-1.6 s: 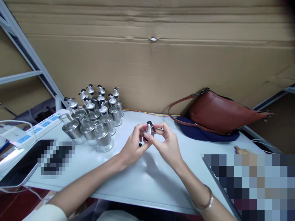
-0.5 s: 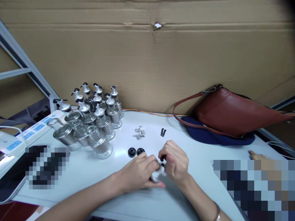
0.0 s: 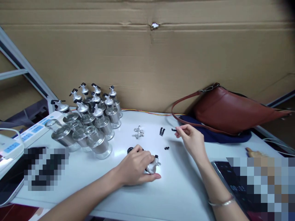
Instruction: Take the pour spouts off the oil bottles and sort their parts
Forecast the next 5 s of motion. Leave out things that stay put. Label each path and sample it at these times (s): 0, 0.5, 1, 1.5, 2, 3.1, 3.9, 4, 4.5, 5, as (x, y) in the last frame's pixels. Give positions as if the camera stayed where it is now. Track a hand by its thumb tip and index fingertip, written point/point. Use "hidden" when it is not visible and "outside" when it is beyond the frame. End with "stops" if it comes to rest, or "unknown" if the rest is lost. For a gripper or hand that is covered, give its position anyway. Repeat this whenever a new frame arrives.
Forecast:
silver pour spout body: (153, 166) (144, 153) (143, 153) (143, 151) (150, 152) (140, 139) (144, 145) (144, 145) (150, 151) (152, 151)
black spout lever: (174, 130) (173, 139) (171, 134) (165, 134) stops
small black spout cap: (156, 157) (146, 143) (146, 141) (147, 142) (157, 148) (166, 134) (169, 147) (169, 148) hidden hidden
black rubber stopper: hidden (139, 160) (139, 159) (142, 156) (144, 153) hidden (138, 149) (139, 149) (144, 151) (148, 151)
left hand: (162, 176)/(153, 167) (152, 161)/(145, 152) (150, 157)/(145, 149) (150, 155)/(146, 149) (154, 158)/(149, 150) (140, 141)/(142, 140) (145, 147)/(146, 144) (146, 149)/(146, 144) (151, 157)/(147, 147) (149, 156)/(148, 150)
right hand: (176, 127)/(177, 132) (177, 136)/(176, 137) (173, 137)/(171, 138) (171, 136)/(164, 136) (158, 139)/(161, 150) (167, 134)/(165, 135) (172, 151)/(168, 149) (172, 152)/(167, 149) (150, 152)/(154, 157) (153, 150)/(153, 161)

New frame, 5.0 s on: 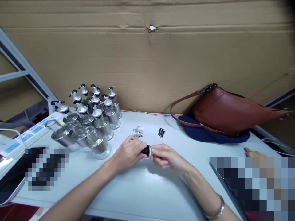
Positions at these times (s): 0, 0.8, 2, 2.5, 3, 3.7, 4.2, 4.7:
silver pour spout body: (150, 151) (145, 145) (152, 148) (152, 138) (143, 131) stops
black rubber stopper: (146, 151) (141, 145) (138, 143) (135, 161) stops
glass and steel oil bottle: (104, 127) (104, 127) (104, 127) (104, 127) (104, 127) (104, 127) (102, 121) (147, 186)
silver pour spout body: (97, 112) (97, 112) (97, 112) (97, 112) (97, 112) (97, 112) (97, 107) (149, 163)
black spout lever: (94, 107) (94, 107) (94, 107) (94, 107) (94, 107) (94, 107) (93, 101) (147, 150)
left hand: (147, 156)/(147, 150) (141, 143)/(141, 143) (133, 140)/(138, 141) (135, 162)/(133, 160) (135, 164)/(134, 160) (102, 113)/(96, 105) (98, 104)/(96, 106) (152, 154)/(155, 158)
right hand: (150, 150)/(151, 160) (147, 147)/(146, 150) (153, 142)/(157, 155) (154, 139)/(151, 137) (144, 135)/(145, 134) (152, 132)/(151, 136) (156, 131)/(154, 136) (162, 134)/(154, 137)

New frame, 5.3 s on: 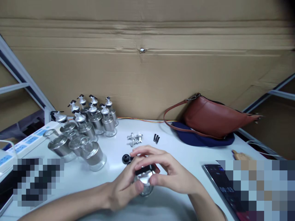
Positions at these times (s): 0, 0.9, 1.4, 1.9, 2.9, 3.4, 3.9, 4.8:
glass and steel oil bottle: (146, 185) (149, 203) (148, 190) (101, 125) (101, 135) (101, 136) (101, 134) (101, 134)
silver pour spout body: (146, 177) (146, 184) (156, 145) (158, 141) (156, 141) (154, 142) (152, 143) (148, 166)
black spout lever: (145, 169) (145, 175) (155, 137) (158, 133) (155, 134) (154, 134) (151, 136) (155, 159)
black rubber stopper: hidden hidden (156, 153) (157, 147) (156, 147) (154, 148) (151, 149) (145, 167)
left hand: (142, 183)/(154, 172) (146, 198)/(144, 189) (148, 208)/(153, 179) (98, 115)/(96, 111) (104, 117)/(102, 113) (109, 120)/(109, 117) (139, 162)/(139, 165) (149, 166)/(151, 174)
right hand: (150, 186)/(135, 170) (148, 184)/(136, 193) (157, 136)/(151, 141) (159, 132)/(155, 138) (155, 133)/(153, 140) (153, 133)/(152, 141) (151, 136)/(151, 142) (147, 160)/(152, 161)

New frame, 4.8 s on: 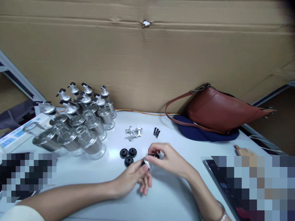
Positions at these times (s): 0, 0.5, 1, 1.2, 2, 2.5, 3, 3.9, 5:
silver pour spout body: (147, 162) (147, 162) (139, 153) (148, 158) (139, 167) (138, 171) (142, 177) (142, 174) (142, 169)
black spout lever: (155, 156) (150, 153) hidden hidden hidden (138, 161) (153, 150) (170, 138) (160, 136)
small black spout cap: hidden hidden hidden hidden hidden hidden (142, 165) (141, 162) (139, 158)
black rubber stopper: (144, 164) (145, 166) (135, 153) (148, 166) (139, 173) (139, 176) hidden hidden hidden
left hand: (149, 164)/(150, 170) (148, 167)/(149, 172) (144, 176)/(153, 175) (143, 184)/(154, 177) (151, 175)/(151, 184) (148, 185)/(150, 190) (154, 193)/(150, 184) (157, 187)/(150, 173) (154, 181)/(140, 167)
right hand: (146, 157)/(151, 158) (144, 155)/(147, 155) (145, 155)/(144, 154) (149, 151)/(144, 150) (139, 161)/(134, 158) (137, 162)/(135, 163) (142, 153)/(145, 161) (170, 140)/(171, 142) (163, 142)/(159, 139)

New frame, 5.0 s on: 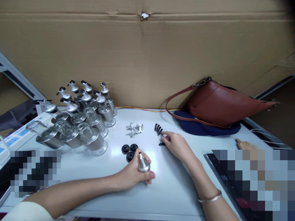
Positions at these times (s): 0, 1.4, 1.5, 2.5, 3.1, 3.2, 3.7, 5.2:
silver pour spout body: (144, 164) (146, 161) (146, 161) (146, 160) (145, 158) (145, 158) (145, 159) (153, 149)
small black spout cap: (140, 153) hidden hidden (148, 150) (163, 135) (165, 136) (168, 144) hidden
black rubber stopper: hidden (146, 167) (146, 167) (146, 166) hidden hidden hidden (149, 149)
left hand: (155, 174)/(142, 162) (156, 171)/(151, 165) (155, 170)/(151, 166) (156, 167)/(150, 164) (153, 165)/(150, 163) (154, 165)/(150, 163) (155, 165)/(150, 163) (147, 150)/(149, 149)
right hand: (163, 138)/(160, 135) (146, 149)/(149, 156) (146, 148)/(150, 157) (147, 146)/(153, 159) (164, 134)/(163, 136) (166, 136)/(165, 137) (171, 145)/(166, 144) (153, 145)/(157, 155)

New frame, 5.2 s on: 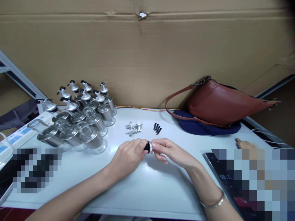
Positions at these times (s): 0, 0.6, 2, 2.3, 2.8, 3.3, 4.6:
black rubber stopper: (129, 156) (129, 156) (129, 156) (129, 156) (129, 156) (129, 156) (129, 164)
silver pour spout body: (151, 147) (144, 141) (161, 128) (155, 128) (144, 132) (140, 133) (138, 131)
black rubber stopper: (147, 147) (141, 140) (127, 129) (127, 134) (127, 142) hidden (129, 151)
black rubber stopper: (132, 147) (132, 147) (132, 147) (132, 147) (132, 147) (132, 147) (135, 156)
left hand: (145, 149)/(147, 147) (141, 141)/(140, 137) (128, 132)/(127, 131) (124, 136)/(129, 133) (128, 141)/(131, 144) (137, 158)/(132, 146) (126, 173)/(133, 151)
right hand: (150, 143)/(155, 154) (145, 141)/(143, 146) (167, 130)/(162, 132) (159, 130)/(156, 129) (148, 140)/(145, 129) (144, 145)/(141, 139) (140, 158)/(136, 156)

